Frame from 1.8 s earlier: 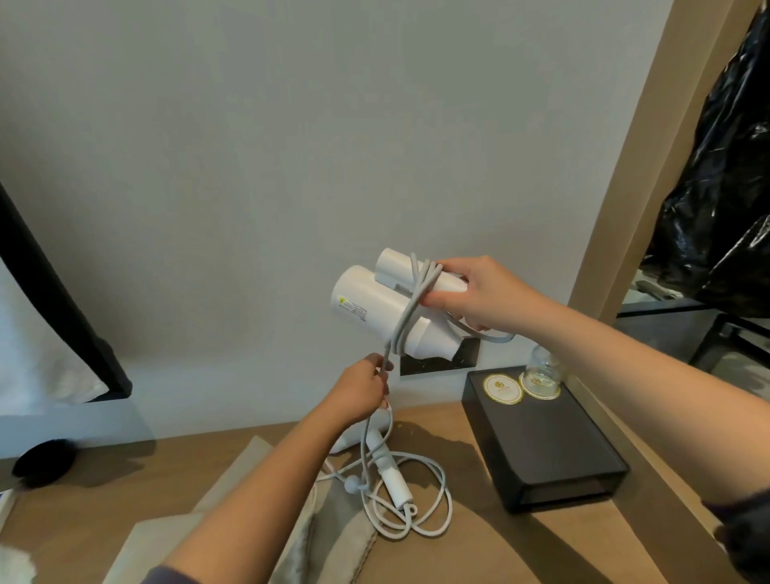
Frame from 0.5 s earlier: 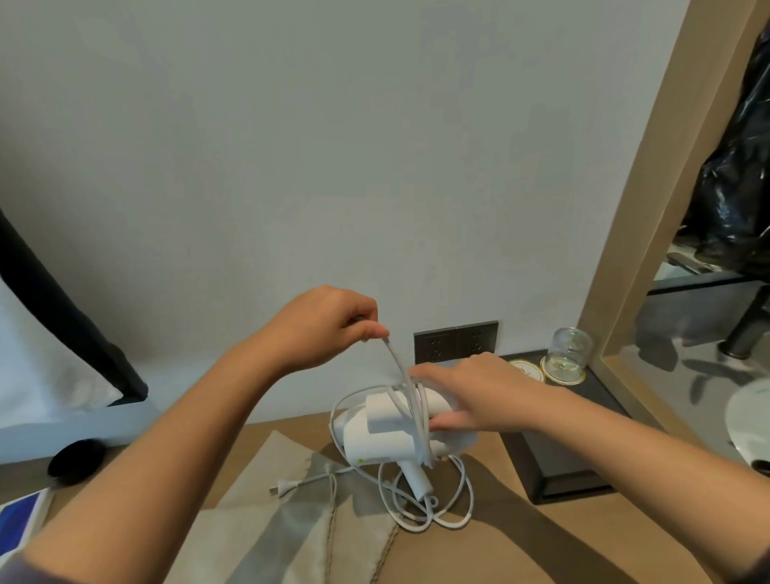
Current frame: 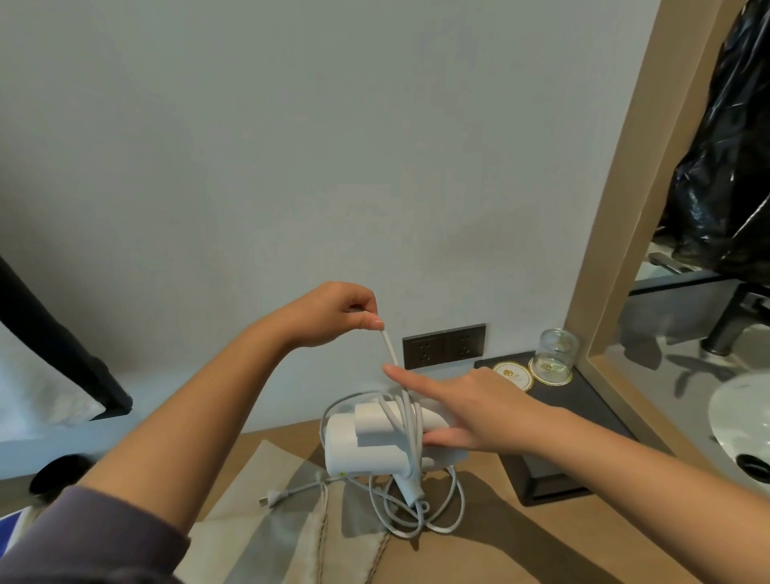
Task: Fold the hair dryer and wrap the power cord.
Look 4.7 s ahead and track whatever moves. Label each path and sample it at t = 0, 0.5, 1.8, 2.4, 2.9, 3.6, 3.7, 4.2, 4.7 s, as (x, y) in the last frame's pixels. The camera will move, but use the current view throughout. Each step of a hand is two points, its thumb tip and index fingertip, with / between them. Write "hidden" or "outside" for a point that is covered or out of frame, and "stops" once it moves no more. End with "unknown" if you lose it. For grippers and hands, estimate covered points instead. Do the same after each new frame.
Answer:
folded white hair dryer with wrapped cord: (391, 438) (395, 425) (405, 332) (393, 378) (394, 402) (397, 417) (396, 416) (397, 410) (406, 445)
left hand: (382, 323)/(372, 326) (422, 308)/(429, 288) (404, 419)/(410, 420) (410, 441)/(418, 435) (418, 479)/(422, 465) (441, 505)/(431, 484) (442, 508)/(434, 484) (422, 497)/(432, 490) (411, 506)/(425, 520)
right hand: (411, 434)/(393, 355) (405, 412)/(397, 354) (428, 336)/(420, 358) (421, 383)/(414, 395) (422, 402)/(418, 402) (425, 419)/(424, 412) (423, 416)/(423, 410) (424, 413)/(422, 408) (430, 437)/(432, 431)

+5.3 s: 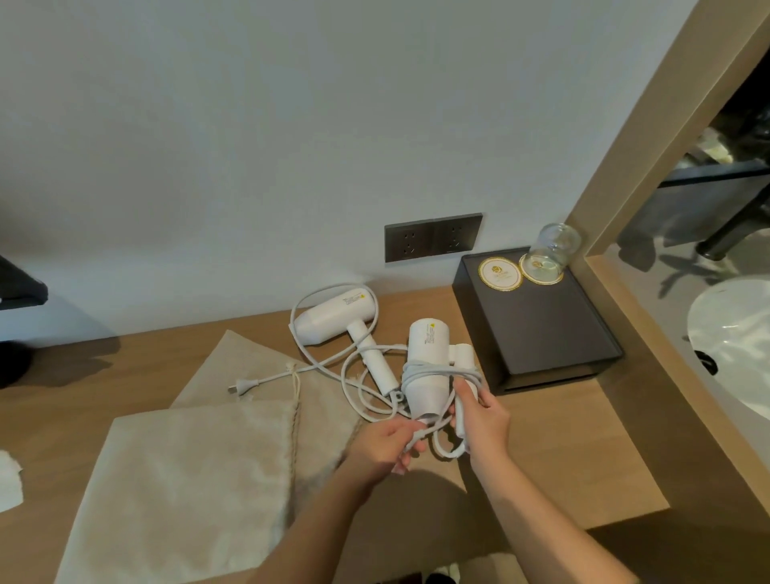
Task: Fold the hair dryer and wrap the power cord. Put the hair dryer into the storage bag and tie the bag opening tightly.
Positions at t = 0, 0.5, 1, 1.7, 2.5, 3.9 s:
beige drawstring storage bag: (186, 496) (186, 496) (186, 496) (186, 496) (170, 495) (215, 415)
left hand: (411, 425)/(427, 431) (406, 429)/(426, 430) (410, 456)/(419, 455) (381, 454)/(385, 445) (280, 477)/(274, 471) (190, 265)/(188, 278)
right hand: (456, 381)/(459, 381) (453, 399)/(459, 392) (454, 404)/(468, 391) (451, 406)/(473, 368) (341, 448)/(331, 411) (325, 330)/(333, 319)

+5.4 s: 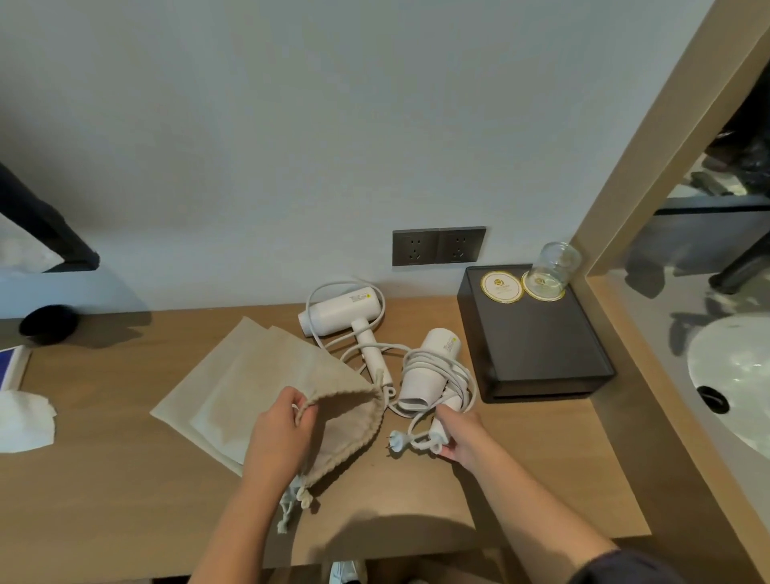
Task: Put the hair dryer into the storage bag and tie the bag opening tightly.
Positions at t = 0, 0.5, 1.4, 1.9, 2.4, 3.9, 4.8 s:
folded white hair dryer with wrapped cord: (434, 373) (435, 377) (378, 460) (346, 467) (335, 440) (287, 446) (251, 415)
beige drawstring storage bag: (286, 393) (285, 399) (279, 423) (265, 424) (264, 406) (219, 451) (210, 436)
left hand: (312, 400)/(306, 413) (316, 396)/(311, 407) (340, 398)/(327, 406) (329, 393)/(321, 401) (322, 409)/(322, 404) (273, 398)/(284, 404) (204, 365)/(225, 356)
right hand: (433, 414)/(443, 413) (449, 410)/(455, 401) (412, 478)/(402, 456) (372, 474)/(371, 445) (358, 447)/(356, 443) (283, 420)/(286, 416) (312, 360)/(318, 336)

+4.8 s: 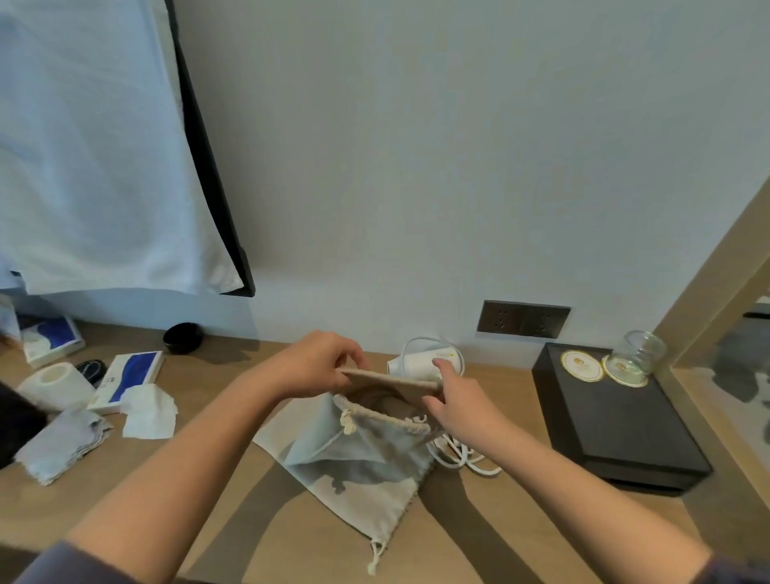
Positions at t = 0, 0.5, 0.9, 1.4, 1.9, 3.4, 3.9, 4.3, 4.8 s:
folded white hair dryer with wrapped cord: (373, 429) (367, 399) hidden hidden hidden hidden hidden hidden hidden
beige drawstring storage bag: (361, 431) (365, 400) (389, 425) (408, 421) (415, 433) (435, 442) (479, 449) (501, 458) (499, 462)
left hand: (348, 378)/(364, 374) (311, 304)/(309, 320) (355, 335)/(344, 340) (378, 342)/(351, 352) (371, 356)/(332, 369) (406, 367)/(378, 395) (393, 358)/(376, 382) (428, 388)/(416, 411) (485, 402)/(441, 423)
right hand: (424, 394)/(428, 375) (416, 338)/(431, 353) (458, 355)/(463, 369) (491, 360)/(508, 366) (503, 364)/(539, 383) (497, 381)/(530, 414) (566, 383)/(601, 421) (587, 386)/(624, 426) (575, 386)/(609, 424)

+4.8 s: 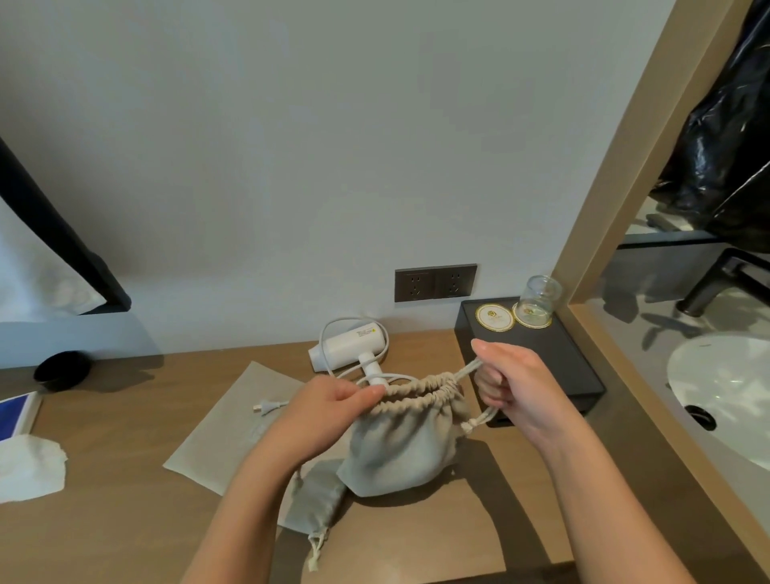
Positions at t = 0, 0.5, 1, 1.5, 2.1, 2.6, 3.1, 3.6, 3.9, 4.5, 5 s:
beige drawstring storage bag: (403, 441) (386, 439) (371, 449) (368, 453) (354, 458) (369, 462) (367, 465) (359, 458) stops
left hand: (385, 382)/(341, 414) (356, 382)/(322, 418) (338, 379)/(297, 415) (340, 391)/(296, 426) (277, 378)/(247, 415) (367, 382)/(360, 426) (376, 386)/(350, 414) (341, 378)/(317, 409) (337, 376)/(316, 407) (337, 375)/(318, 405) (330, 365)/(305, 402)
right hand: (469, 347)/(500, 379) (418, 353)/(427, 392) (406, 386)/(406, 415) (397, 372)/(419, 401) (432, 372)/(465, 399) (425, 357)/(453, 392) (404, 384)/(414, 428) (399, 386)/(420, 421) (393, 379)/(416, 404) (393, 377)/(402, 417) (407, 354)/(407, 382)

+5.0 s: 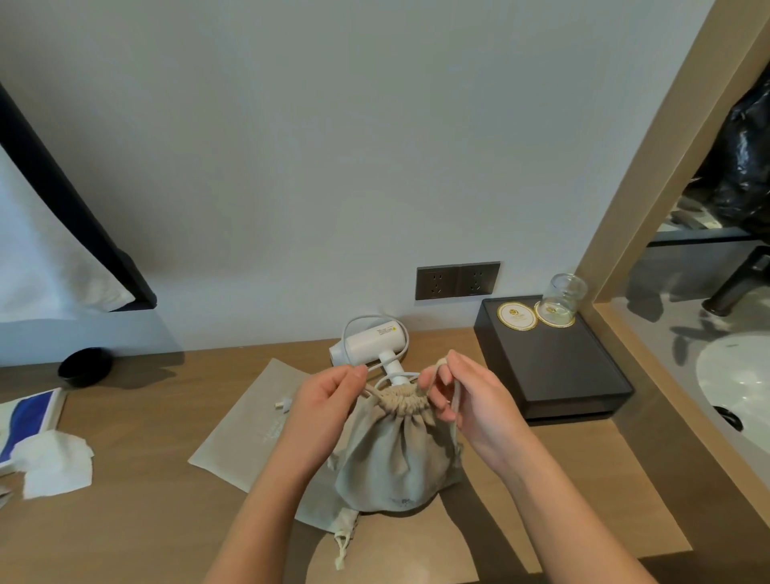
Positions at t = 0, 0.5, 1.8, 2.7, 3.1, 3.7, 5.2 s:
beige drawstring storage bag: (396, 455) (394, 465) (389, 470) (393, 466) (392, 462) stops
left hand: (366, 364)/(343, 402) (423, 335)/(396, 362) (392, 393)/(393, 395) (404, 399)/(403, 399) (400, 390)/(402, 393) (400, 385)/(412, 387) (375, 385)/(379, 395)
right hand: (443, 353)/(445, 382) (398, 391)/(378, 390) (395, 379)/(400, 415) (415, 393)/(403, 399) (411, 386)/(413, 383) (413, 386)/(417, 389) (417, 400)/(423, 411)

